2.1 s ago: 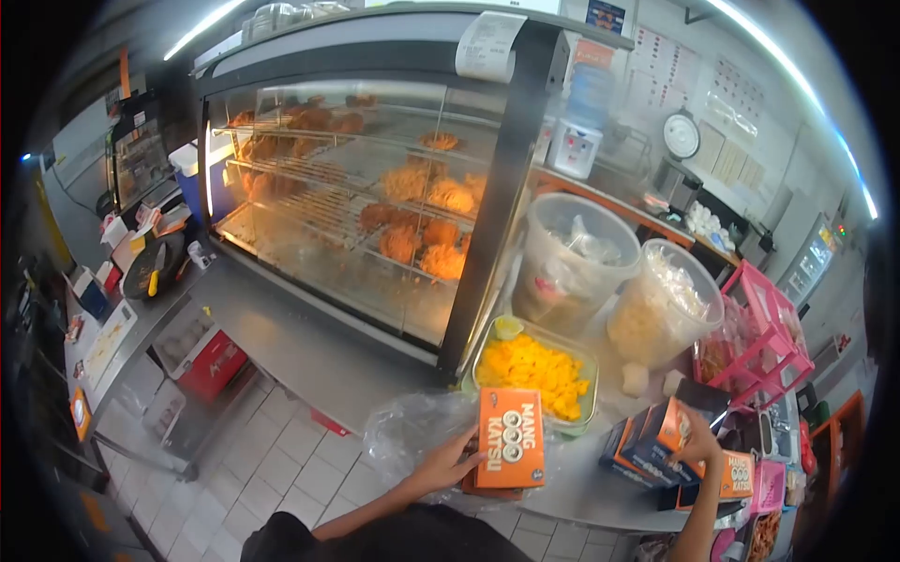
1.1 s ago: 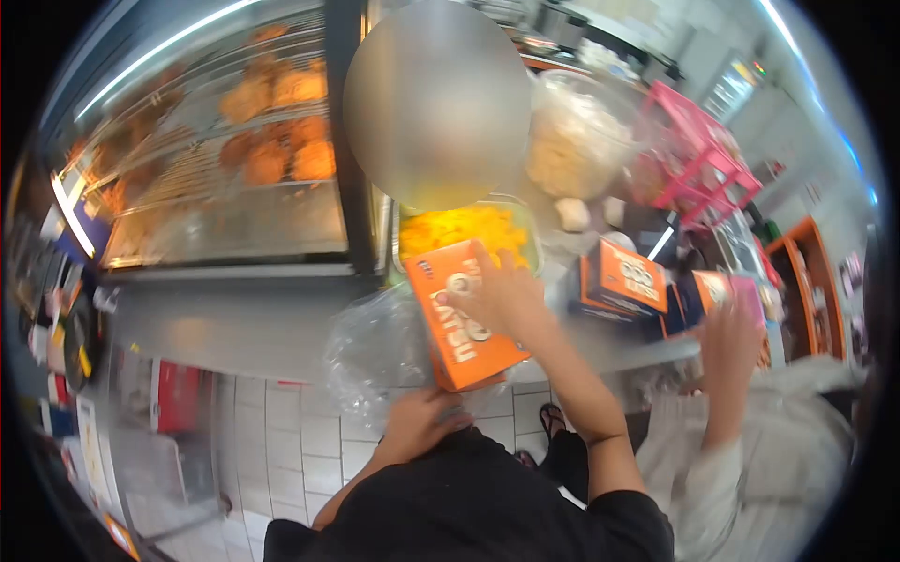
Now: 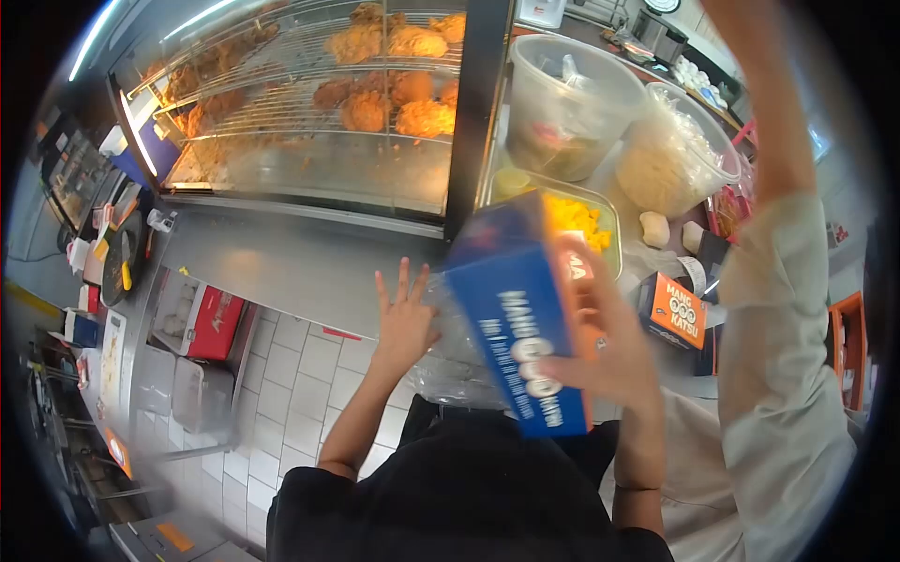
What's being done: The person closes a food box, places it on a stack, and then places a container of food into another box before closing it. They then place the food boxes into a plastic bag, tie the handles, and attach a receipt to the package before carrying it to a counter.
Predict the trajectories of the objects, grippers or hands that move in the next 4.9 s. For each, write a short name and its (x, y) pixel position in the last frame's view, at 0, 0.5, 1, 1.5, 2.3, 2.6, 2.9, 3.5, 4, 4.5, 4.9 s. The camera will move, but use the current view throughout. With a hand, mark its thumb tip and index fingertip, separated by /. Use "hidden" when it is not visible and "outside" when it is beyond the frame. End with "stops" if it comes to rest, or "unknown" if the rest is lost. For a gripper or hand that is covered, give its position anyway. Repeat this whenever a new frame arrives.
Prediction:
clear plastic bag: (447, 362) (413, 324) (408, 316) (458, 322) (516, 315) (495, 305) (497, 297) (534, 319) (540, 319) (505, 300) (526, 277)
orange and blue Mang Katsu box: (520, 316) (437, 343) (446, 307) (464, 313) stops
left hand: (441, 318)/(439, 315) (403, 327)/(414, 282) (397, 381)/(409, 341) (472, 285)/(465, 259) (553, 302)/(533, 238) (547, 264)/(514, 215) (545, 282)/(530, 229) (477, 338)/(498, 300) (523, 389)/(541, 340) (414, 219)/(408, 193) (384, 163)/(380, 111)
right hand: (532, 376)/(569, 244) (425, 339)/(483, 304) (428, 308)/(473, 283) (600, 335)/(598, 328) (602, 241)/(581, 230) (573, 227)/(568, 212) (609, 214)/(603, 195) (598, 408)/(597, 379) (648, 370)/(635, 357) (609, 242)/(595, 243) (707, 226)/(691, 244)

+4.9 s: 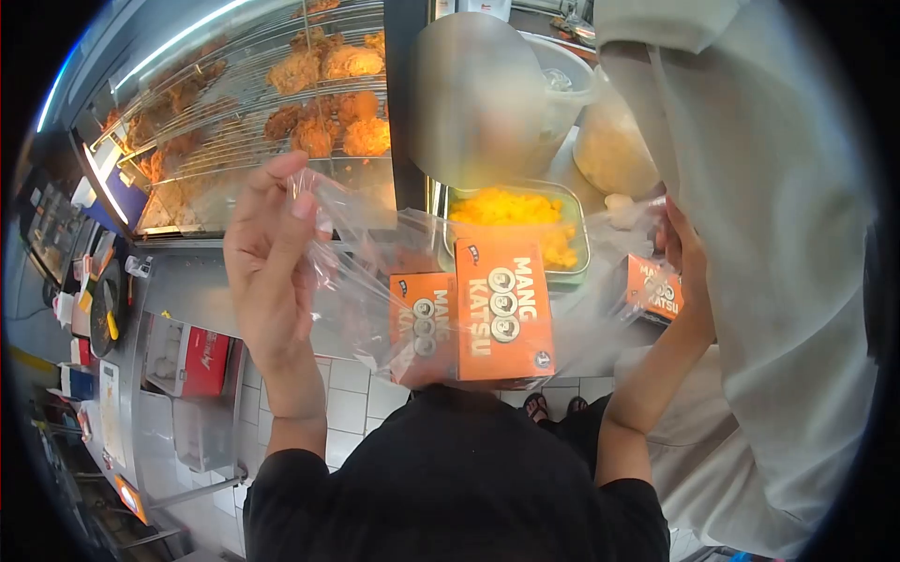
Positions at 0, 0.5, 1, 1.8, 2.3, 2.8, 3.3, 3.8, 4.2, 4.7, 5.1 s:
clear plastic bag: (450, 288) (481, 263) (518, 280) (504, 300) (505, 306) (464, 316) (379, 325) (401, 339) (502, 295) (550, 299) (513, 332)
orange and blue Mang Katsu box: (654, 288) (654, 288) (654, 288) (654, 288) (647, 285) (679, 275) (464, 353) (424, 317) stops
orange and blue Mang Katsu box: (745, 310) (745, 310) (745, 310) (745, 310) (745, 310) (745, 310) (745, 310) (745, 310) (745, 310) (739, 308) (725, 302)
left hand: (300, 202)/(293, 151) (321, 97)/(312, 48) (365, 230)/(378, 178) (518, 306)/(490, 271) (413, 296)/(399, 246) (346, 274)/(318, 254) (363, 415)/(285, 272) (349, 423)/(268, 260) (300, 309)/(261, 189) (321, 296)/(264, 190) (358, 302)/(313, 199)
right hand: (656, 202)/(643, 223) (695, 181)/(696, 203) (663, 210)/(687, 186) (549, 257)/(533, 260) (647, 317)/(658, 255) (680, 322)/(702, 241) (403, 322)/(438, 291) (404, 307)/(433, 271) (707, 289)/(711, 273) (748, 327)/(752, 269) (727, 321)/(729, 267)

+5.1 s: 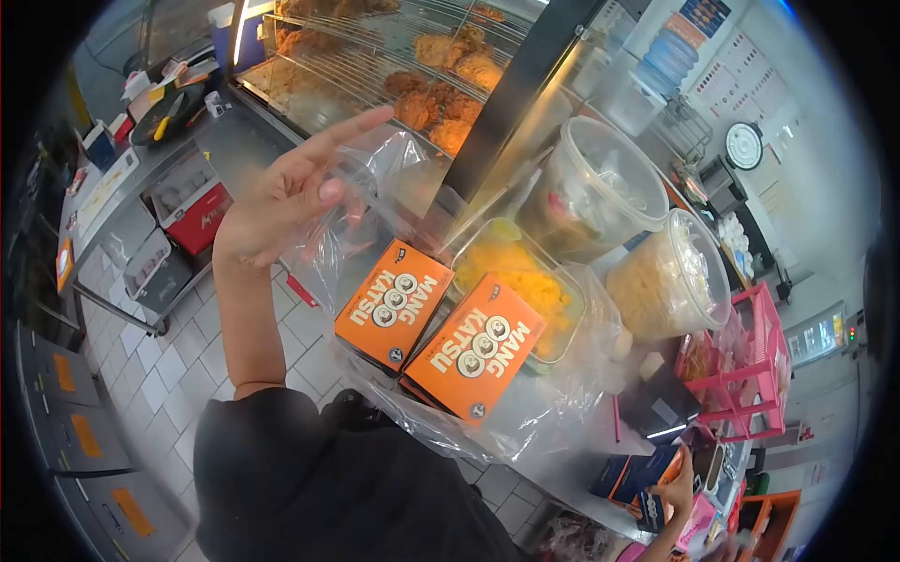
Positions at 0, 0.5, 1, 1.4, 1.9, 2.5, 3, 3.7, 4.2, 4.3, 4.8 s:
clear plastic bag: (443, 323) (391, 299) (356, 279) (379, 293) (411, 314) (542, 353) (507, 328) (354, 236) (415, 304) (397, 278) (489, 342)
orange and blue Mang Katsu box: (658, 475) (701, 264) (392, 300) (398, 308) (401, 283) (405, 292) stops
orange and blue Mang Katsu box: (626, 478) (626, 478) (626, 478) (626, 478) (626, 478) (626, 478) (644, 474) (488, 335) (496, 314) (491, 323) (501, 352)
left hand: (347, 191)/(376, 128) (319, 268)/(381, 144) (310, 263)/(355, 154) (290, 302)/(373, 217) (253, 330)/(310, 244) (409, 170)/(452, 104) (409, 195)/(448, 112) (299, 225)/(388, 124) (325, 335)/(391, 203) (309, 268)/(359, 145) (342, 258)/(386, 134)
right hand: (649, 491)/(681, 446) (675, 384)/(689, 216) (365, 197)/(409, 237) (402, 227)/(441, 214) (361, 348)/(378, 285) (695, 459)/(727, 399) (627, 514)/(661, 479) (449, 255)/(500, 272) (462, 283)/(553, 272) (454, 300)/(543, 292) (711, 415)/(715, 390)

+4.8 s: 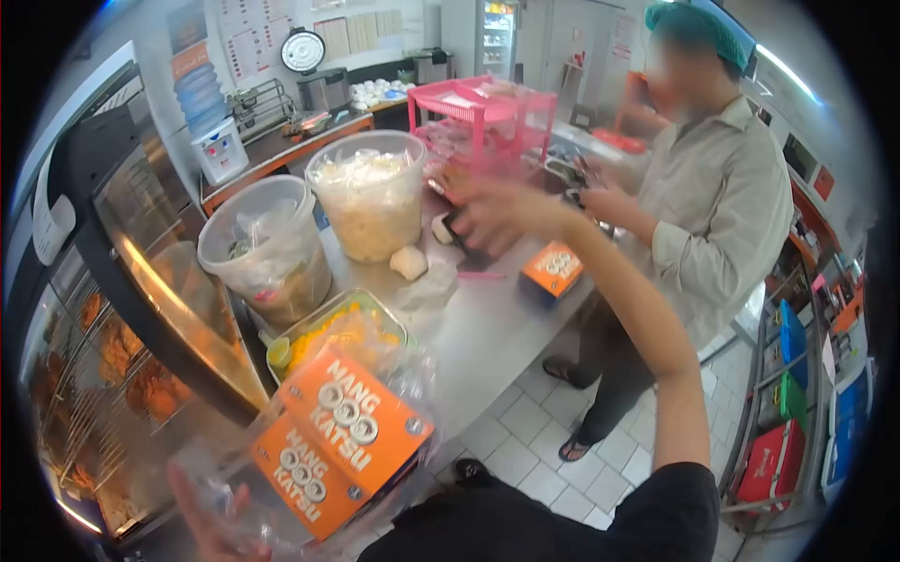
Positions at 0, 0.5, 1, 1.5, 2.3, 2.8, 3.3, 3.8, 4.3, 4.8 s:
clear plastic bag: (330, 450) (308, 444) (267, 501) (248, 534) (331, 460) (471, 297) (381, 381) (383, 381) (389, 373) (433, 329)
orange and blue Mang Katsu box: (553, 270) (541, 280) (475, 354) (307, 467) (406, 384) stops
bunch of wrapped black plastic spoons: hidden hidden hidden hidden (512, 305) (512, 305) (494, 295) (517, 276) (535, 264) (545, 232)
left hand: (255, 539)/(170, 473) (244, 505)/(154, 456) (252, 559)/(168, 478) outside/(175, 496) (205, 461)/(209, 471) (251, 319)/(260, 321) (246, 477)/(227, 467) (257, 478)/(228, 464) (264, 481)/(250, 461) (408, 388)/(331, 373)
right hand: (474, 218)/(457, 201) (582, 343)/(539, 318) (502, 357)/(464, 269) (243, 494)/(278, 457) (433, 257)/(415, 266) (494, 184)/(472, 171) (505, 317)/(509, 283) (543, 291)/(538, 280) (546, 267)/(552, 254) (538, 255)/(540, 255)

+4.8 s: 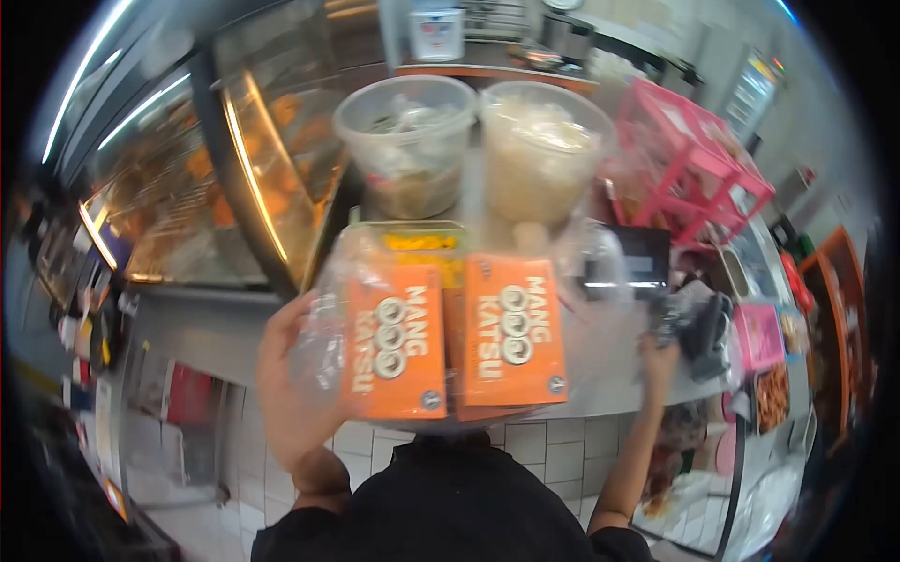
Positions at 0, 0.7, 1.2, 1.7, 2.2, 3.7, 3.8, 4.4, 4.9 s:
clear plastic bag: (443, 337) (354, 384) (436, 354) (476, 357) (469, 362) (460, 361) (462, 360) (458, 358) (455, 359)
bunch of wrapped black plastic spoons: (668, 320) (309, 334) hidden hidden hidden hidden hidden hidden hidden
left hand: (365, 370)/(316, 301) (234, 321)/(242, 293) (276, 317)/(229, 270) (476, 372)/(492, 279) (471, 364)/(492, 310) (458, 351)/(481, 316) (449, 335)/(471, 311) (471, 315)/(470, 325) (459, 355)/(465, 334)
right hand: (645, 335)/(647, 336) (334, 339)/(311, 319) (574, 273)/(594, 232) (390, 339)/(390, 297) (459, 384)/(433, 350) (525, 322)/(502, 308) (530, 337)/(509, 322) (456, 396)/(449, 370) (482, 348)/(477, 327)

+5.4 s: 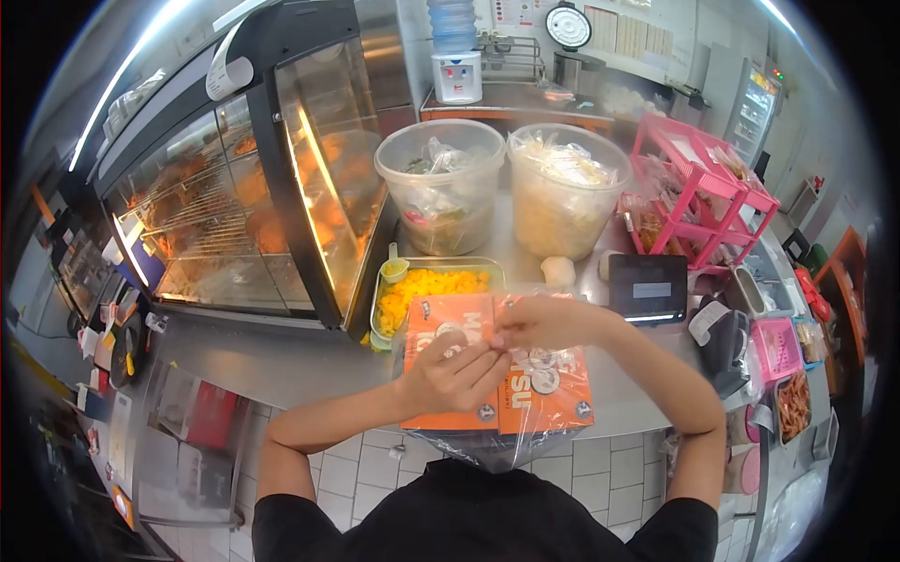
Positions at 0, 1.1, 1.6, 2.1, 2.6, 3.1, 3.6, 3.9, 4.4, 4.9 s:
clear plastic bag: (496, 368) (502, 365) (500, 364) (502, 357) (510, 349) (604, 361) (659, 360) (679, 353) (689, 349) (690, 343)
orange and blue Mang Katsu box: (544, 365) (544, 365) (544, 365) (544, 365) (544, 365) (544, 365) (657, 368) (662, 362) (672, 359) (689, 351)
orange and blue Mang Katsu box: (450, 362) (450, 362) (450, 362) (450, 362) (450, 362) (450, 362) (583, 361) (590, 364) (604, 365) (622, 363)
left hand: (493, 364)/(499, 357) (467, 402)/(481, 382) (476, 378)/(470, 369) (502, 350)/(514, 314) (492, 353)/(504, 348) (584, 356)/(597, 361) (653, 363)/(654, 361) (669, 355)/(675, 357) (684, 351)/(685, 349) (691, 343)/(690, 332)
right hand: (496, 341)/(510, 338) (531, 337)/(528, 332) (544, 335)/(536, 328) (522, 327)/(522, 317) (513, 329)/(521, 310) (654, 341)/(655, 327) (741, 296)/(741, 296) (741, 296)/(742, 292) (730, 283)/(729, 282) (766, 267)/(764, 264)

